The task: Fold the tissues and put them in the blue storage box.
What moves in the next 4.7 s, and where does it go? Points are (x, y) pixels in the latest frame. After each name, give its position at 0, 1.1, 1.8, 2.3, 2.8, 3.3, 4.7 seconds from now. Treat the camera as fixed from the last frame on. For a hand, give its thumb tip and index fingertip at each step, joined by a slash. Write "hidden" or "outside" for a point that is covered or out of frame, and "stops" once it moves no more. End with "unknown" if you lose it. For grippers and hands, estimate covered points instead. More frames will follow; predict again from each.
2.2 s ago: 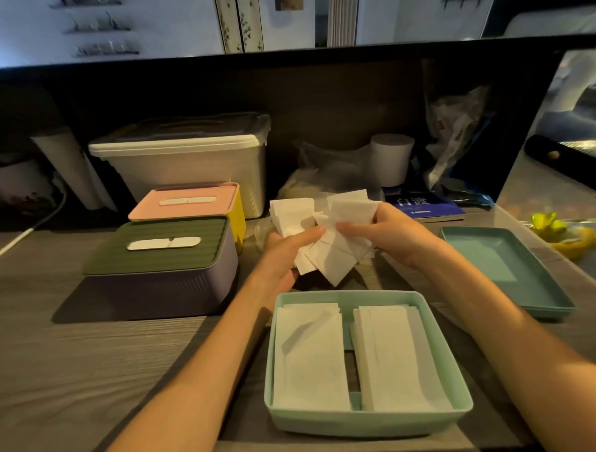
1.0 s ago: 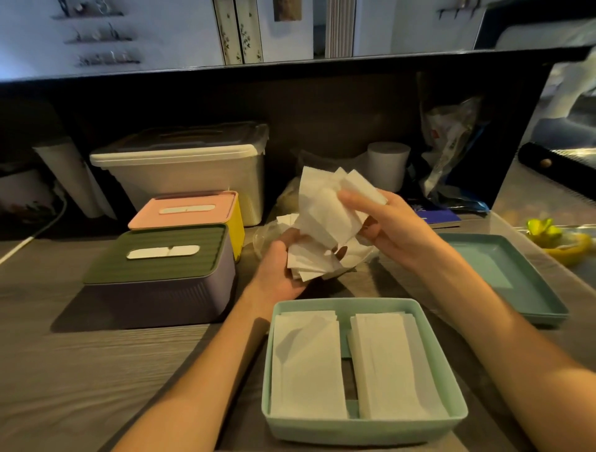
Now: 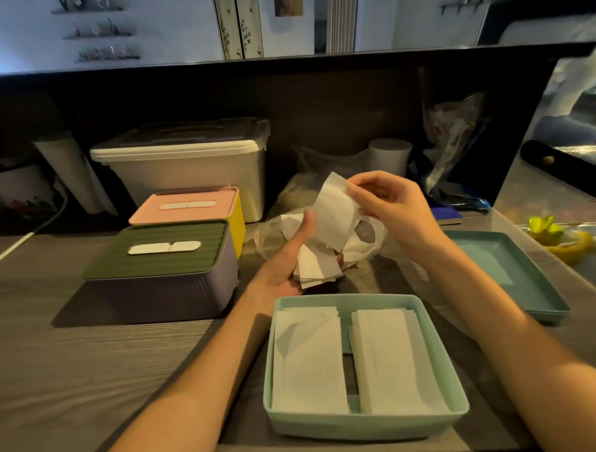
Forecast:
bunch of white tissues: (321, 235) (319, 244) (317, 246) (320, 249) (338, 236) (382, 304) (399, 360)
left hand: (310, 214)/(335, 234) (318, 243)/(306, 229) (302, 215)/(304, 223) (308, 213)/(309, 231) (336, 235)/(321, 213) (382, 324)/(348, 293) (307, 253)/(314, 241)
right hand: (351, 190)/(346, 184) (333, 248)/(334, 225) (325, 264)/(318, 224) (328, 253)/(325, 215) (368, 228)/(358, 216) (404, 272)/(397, 275) (337, 269)/(315, 240)

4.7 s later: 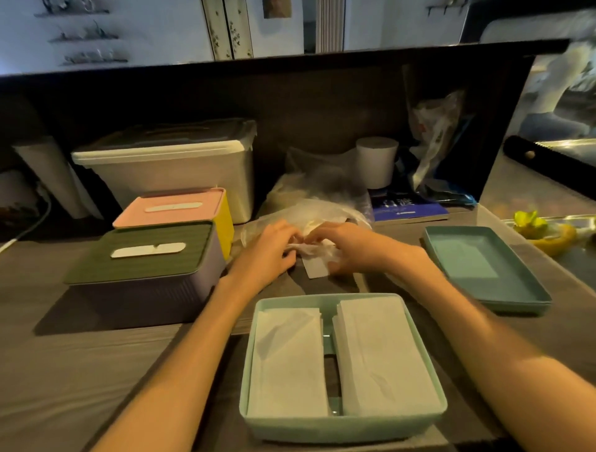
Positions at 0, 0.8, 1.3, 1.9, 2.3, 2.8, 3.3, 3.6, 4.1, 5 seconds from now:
bunch of white tissues: (315, 250) (286, 225) (313, 234) (267, 230) (256, 234) (250, 231) (308, 236) (310, 241) (309, 242) (314, 239)
left hand: (296, 252)/(302, 240) (264, 209)/(266, 206) (294, 212)/(294, 201) (275, 224)/(286, 214) (268, 226)/(258, 218) (259, 223)/(249, 212) (277, 214)/(298, 214) (316, 241)/(319, 232) (313, 241)/(308, 235) (319, 235)/(321, 230)
right hand: (325, 267)/(304, 239) (318, 269)/(316, 257) (321, 210)/(327, 211) (318, 246)/(312, 229) (309, 259)/(296, 220) (323, 235)/(312, 218) (326, 224)/(325, 209) (336, 209)/(339, 199) (346, 178)/(344, 172) (335, 203)/(333, 199)

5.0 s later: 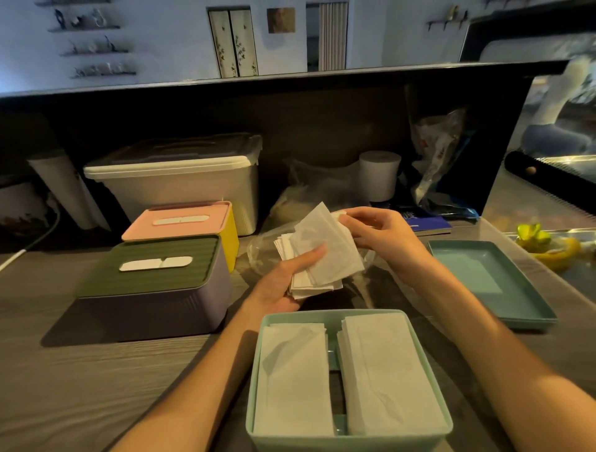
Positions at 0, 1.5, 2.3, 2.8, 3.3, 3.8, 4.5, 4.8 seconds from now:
left hand: (324, 250)/(325, 244) (316, 245)/(312, 232) (310, 237)/(319, 238) (307, 235)/(318, 237) (323, 255)/(326, 242) (317, 250)/(320, 241) (319, 245)/(320, 241) (305, 245)/(309, 238)
right hand: (340, 218)/(337, 213) (350, 214)/(351, 207) (336, 231)/(334, 221) (349, 219)/(338, 217) (337, 223)/(341, 214) (361, 201)/(361, 199) (351, 212)/(348, 208) (389, 183)/(384, 180)

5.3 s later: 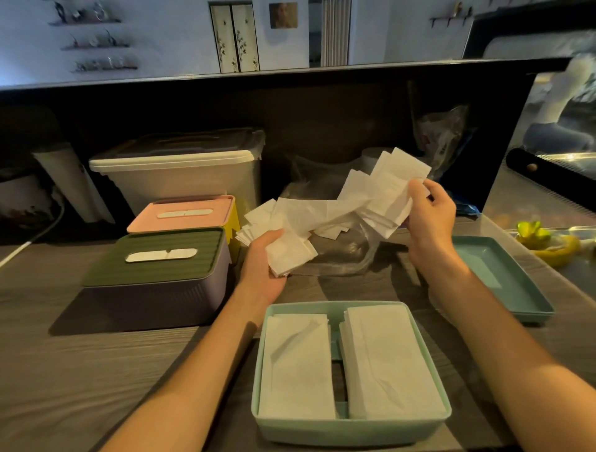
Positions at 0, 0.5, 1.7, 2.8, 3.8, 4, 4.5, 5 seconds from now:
bunch of white tissues: (303, 228) (275, 233) (321, 255) (320, 251) (321, 247) (322, 243) (315, 246) (320, 242)
left hand: (287, 231)/(282, 221) (278, 226)/(264, 215) (304, 227)/(318, 237) (306, 236)/(315, 239) (311, 233)/(320, 236) (307, 230)/(316, 235) (316, 236)/(317, 231) (301, 227)/(316, 229)
right hand: (412, 183)/(405, 180) (379, 182)/(359, 194) (324, 225)/(323, 225) (338, 216)/(336, 219) (360, 195)/(359, 194) (348, 198)/(343, 198) (339, 226)/(347, 220) (343, 204)/(336, 205)

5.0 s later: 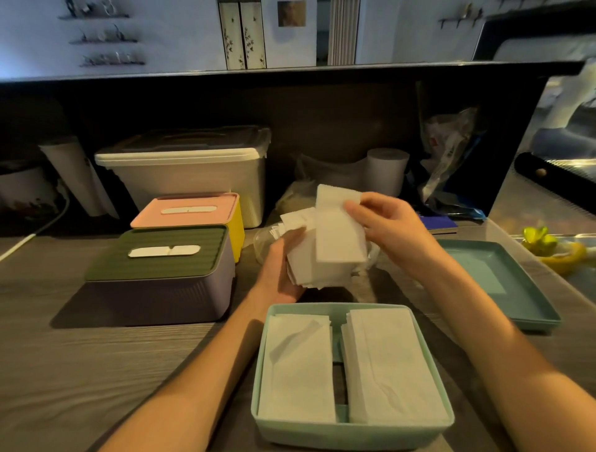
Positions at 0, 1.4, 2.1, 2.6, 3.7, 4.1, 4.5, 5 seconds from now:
bunch of white tissues: (324, 242) (317, 258) (316, 253) (316, 254) (325, 247) (321, 261) (320, 239) (318, 255)
left hand: (305, 227)/(320, 230) (316, 217)/(331, 242) (326, 249)/(329, 242) (288, 210)/(329, 230) (319, 236)/(326, 245) (308, 215)/(343, 240) (321, 249)/(309, 225) (310, 216)/(308, 229)
right hand: (348, 205)/(341, 206) (326, 226)/(333, 207) (380, 184)/(377, 180) (331, 220)/(325, 217) (333, 213)/(328, 206) (318, 240)/(331, 217) (342, 237)/(338, 224) (323, 261)/(322, 218)

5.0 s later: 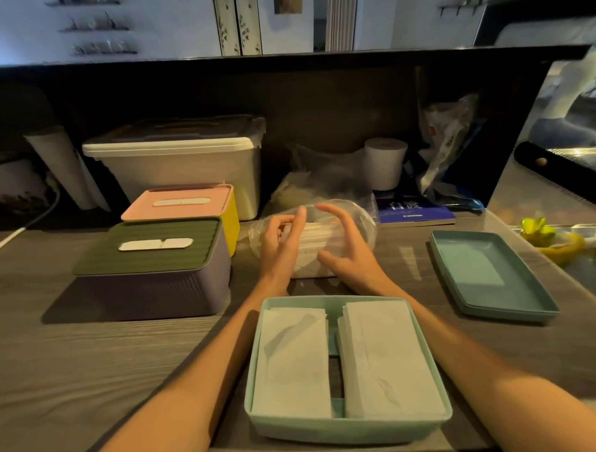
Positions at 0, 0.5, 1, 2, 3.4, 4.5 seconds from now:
bunch of white tissues: (314, 247) (312, 250) (312, 245) (313, 238) (315, 234) (287, 310)
left hand: (305, 207)/(304, 221) (298, 221)/(299, 224) (294, 212)/(296, 220) (313, 244)/(301, 223) (286, 171)/(346, 210) (293, 304)/(286, 282)
right hand: (319, 253)/(318, 210) (320, 264)/(313, 215) (314, 257)/(313, 206) (331, 248)/(325, 201) (324, 199)/(309, 178) (306, 306)/(303, 297)

